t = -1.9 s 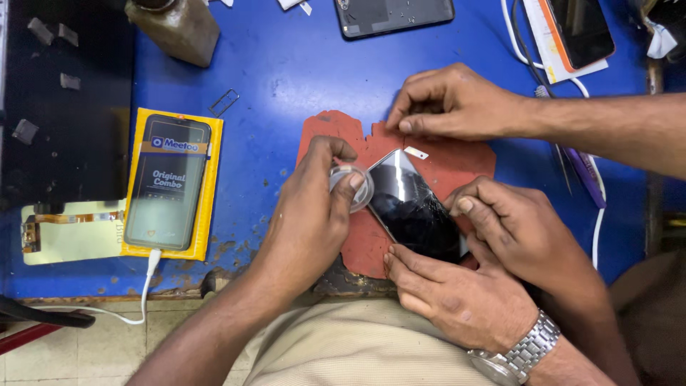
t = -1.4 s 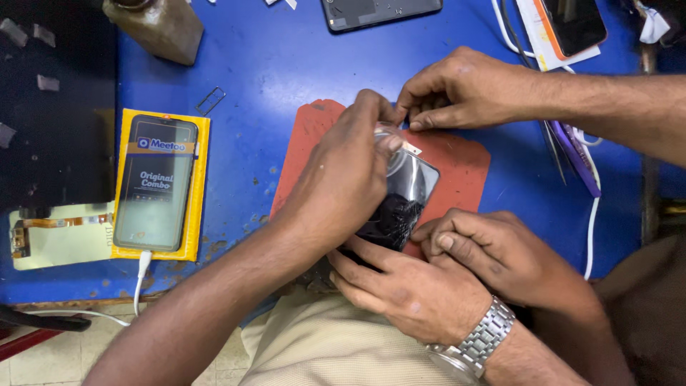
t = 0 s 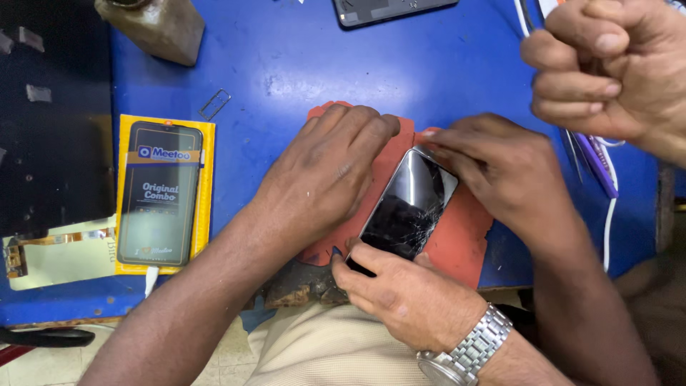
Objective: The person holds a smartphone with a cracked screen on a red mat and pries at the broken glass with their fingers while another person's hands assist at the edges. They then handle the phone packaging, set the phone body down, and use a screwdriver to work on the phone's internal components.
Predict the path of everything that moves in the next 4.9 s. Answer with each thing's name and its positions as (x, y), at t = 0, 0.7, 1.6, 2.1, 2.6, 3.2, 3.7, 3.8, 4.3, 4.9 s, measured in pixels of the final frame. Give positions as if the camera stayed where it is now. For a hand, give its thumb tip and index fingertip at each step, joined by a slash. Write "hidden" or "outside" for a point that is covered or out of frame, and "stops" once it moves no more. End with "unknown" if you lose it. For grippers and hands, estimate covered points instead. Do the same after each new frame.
small silver blade piece: (428, 134) (468, 120) hidden hidden hidden hidden hidden hidden hidden hidden
left hand: (368, 160)/(391, 121) (374, 181)/(390, 127) (379, 187)/(399, 148) (372, 199)/(397, 154) (373, 201)/(397, 154) (374, 201)/(398, 154) (374, 201)/(398, 152) (374, 199)/(398, 152) (374, 203)/(397, 154) (371, 208)/(396, 155)
right hand: (448, 161)/(440, 140) (474, 134)/(469, 127) (432, 157)/(425, 144) (430, 158)/(424, 146) (436, 155)/(425, 145) (434, 161)/(429, 153) (429, 155)/(423, 146) stops

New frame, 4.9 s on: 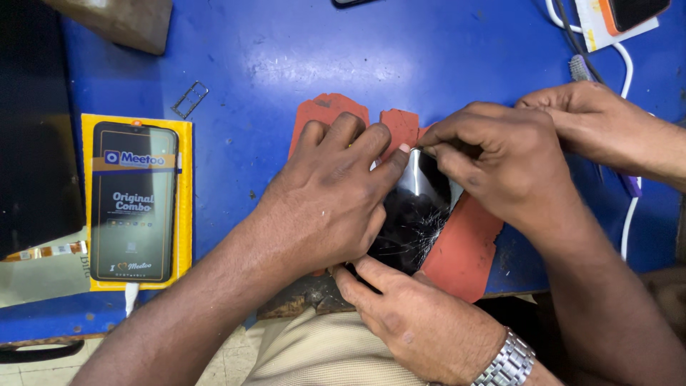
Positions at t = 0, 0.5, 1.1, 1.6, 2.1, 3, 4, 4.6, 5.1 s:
left hand: (371, 206)/(397, 149) (374, 210)/(394, 151) (368, 222)/(385, 171) (370, 225)/(386, 175) (375, 222)/(390, 169) (375, 226)/(386, 179) (365, 243)/(376, 205) (364, 235)/(379, 189) (375, 224)/(387, 177)
right hand: (435, 147)/(427, 137) (432, 153)/(421, 141) (437, 149)/(431, 135) (437, 150)/(432, 138) (437, 160)/(432, 147) (439, 147)/(436, 136) (441, 143)/(433, 130) (484, 191)/(468, 160) (509, 185)/(498, 178)

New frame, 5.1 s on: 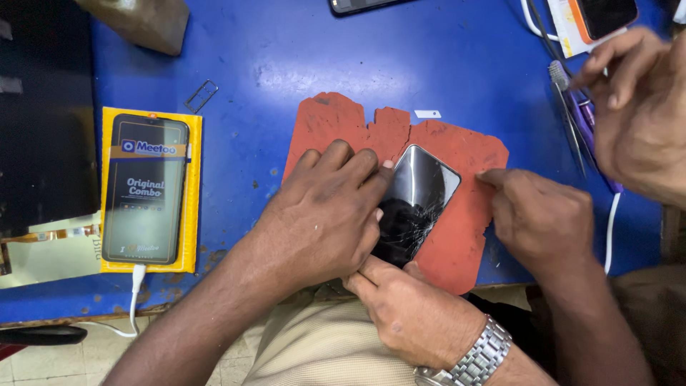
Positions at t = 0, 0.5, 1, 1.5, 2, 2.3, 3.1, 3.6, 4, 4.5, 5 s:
wire spool with yellow label: hidden hidden hidden hidden hidden hidden hidden (322, 271) (296, 278) hidden hidden
left hand: (371, 219)/(383, 174) (380, 217)/(394, 162) (387, 225)/(397, 166) (370, 247)/(376, 187) (371, 248)/(378, 192) (317, 289)/(337, 228) (392, 222)/(398, 174) (334, 279)/(351, 217) (321, 282)/(327, 230) (308, 263)/(322, 218) (366, 233)/(378, 184)
right hand: (500, 186)/(489, 179) (564, 221)/(554, 206) (588, 244)/(572, 237) (570, 234)/(551, 223) (573, 236)/(556, 227) (534, 207)/(513, 202) (592, 279)/(573, 272) (559, 247)/(539, 237) (565, 227)/(552, 220) (509, 184)/(506, 172) (527, 233)/(522, 222)

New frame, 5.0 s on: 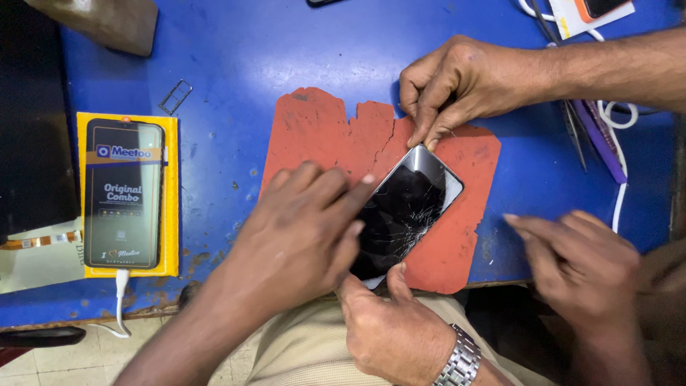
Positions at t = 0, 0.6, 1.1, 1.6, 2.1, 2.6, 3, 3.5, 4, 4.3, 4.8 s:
smartphone with cracked screen: (398, 216) (398, 216) (398, 216) (398, 216) (398, 216) (398, 216) (398, 216) (398, 216) (420, 204) (438, 186) (413, 188)
wire spool with yellow label: hidden (285, 288) (264, 309) (246, 328) (313, 258) (260, 281) (220, 299) (277, 161) (269, 172) stops
left hand: (355, 231)/(366, 181) (309, 287)/(328, 238) (381, 221)/(391, 168) (273, 328)/(292, 277) (332, 258)/(344, 212) (330, 261)/(340, 224) (248, 281)/(256, 245) (308, 188)/(311, 150) (428, 231)/(415, 148) (413, 219)/(429, 131) (421, 202)/(384, 98)
right hand: (527, 227)/(522, 216) (489, 199)/(484, 189) (562, 264)/(549, 249) (463, 176)/(461, 166) (529, 241)/(519, 223) (551, 240)/(541, 225) (390, 290)/(350, 257) (374, 314)/(356, 270) (395, 289)/(395, 265) (390, 279)/(389, 263) (493, 221)/(440, 199)

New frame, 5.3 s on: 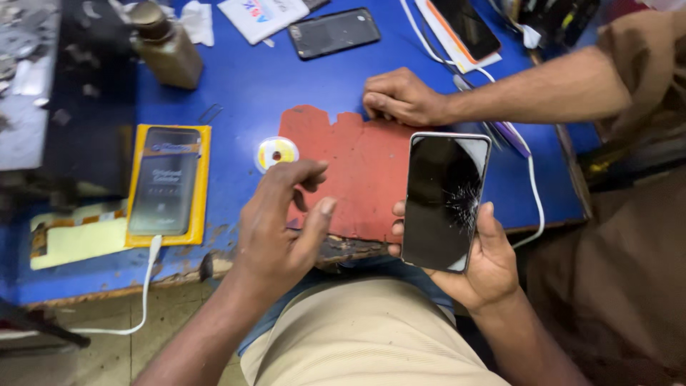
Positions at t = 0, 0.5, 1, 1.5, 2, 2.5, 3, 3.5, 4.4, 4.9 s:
smartphone with cracked screen: (444, 203) (484, 306) hidden hidden hidden hidden hidden hidden hidden hidden
phone with Meetoo screen film: (165, 182) (165, 182) (165, 182) (165, 182) (165, 182) (165, 182) (165, 182) (165, 182) (178, 182) (200, 194)
left hand: (328, 199)/(317, 163) (357, 272)/(362, 222) (347, 278)/(371, 241) (323, 309)/(337, 293) (323, 304)/(341, 287) (353, 288)/(374, 259) (327, 240)/(335, 207) (179, 224)/(174, 198) (206, 224)/(159, 186) (212, 206)/(163, 165)
right hand: (492, 207)/(420, 198) (534, 319)/(468, 291) (406, 200)/(404, 204) (383, 144)/(390, 147) (381, 145)/(387, 146) (397, 175)/(398, 174) (431, 271)/(429, 270) (520, 212)/(513, 204) (385, 176)/(375, 172) (364, 188)/(354, 187)

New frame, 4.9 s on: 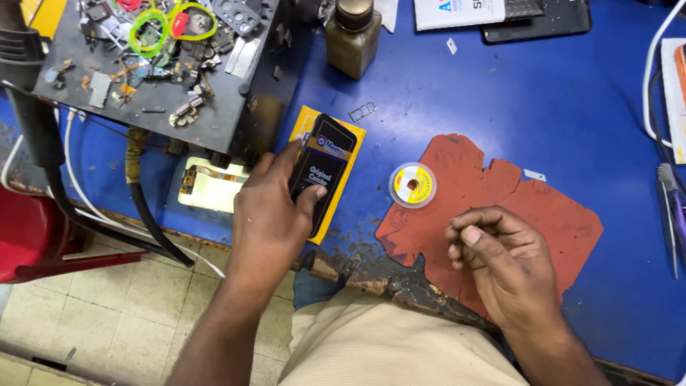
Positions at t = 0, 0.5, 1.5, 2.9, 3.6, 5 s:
phone with Meetoo screen film: (317, 177) (329, 212) (330, 226) (339, 219) (336, 225) (342, 226)
left hand: (322, 189)/(296, 136) (317, 221)/(325, 171) (320, 234)/(332, 187) (324, 232)/(333, 183) (320, 235)/(331, 187) (328, 239)/(336, 190)
right hand: (474, 233)/(464, 226) (389, 229)/(377, 219) (366, 233)/(368, 234) (383, 229)/(382, 229) (377, 234)/(378, 234) (382, 236)/(383, 236)

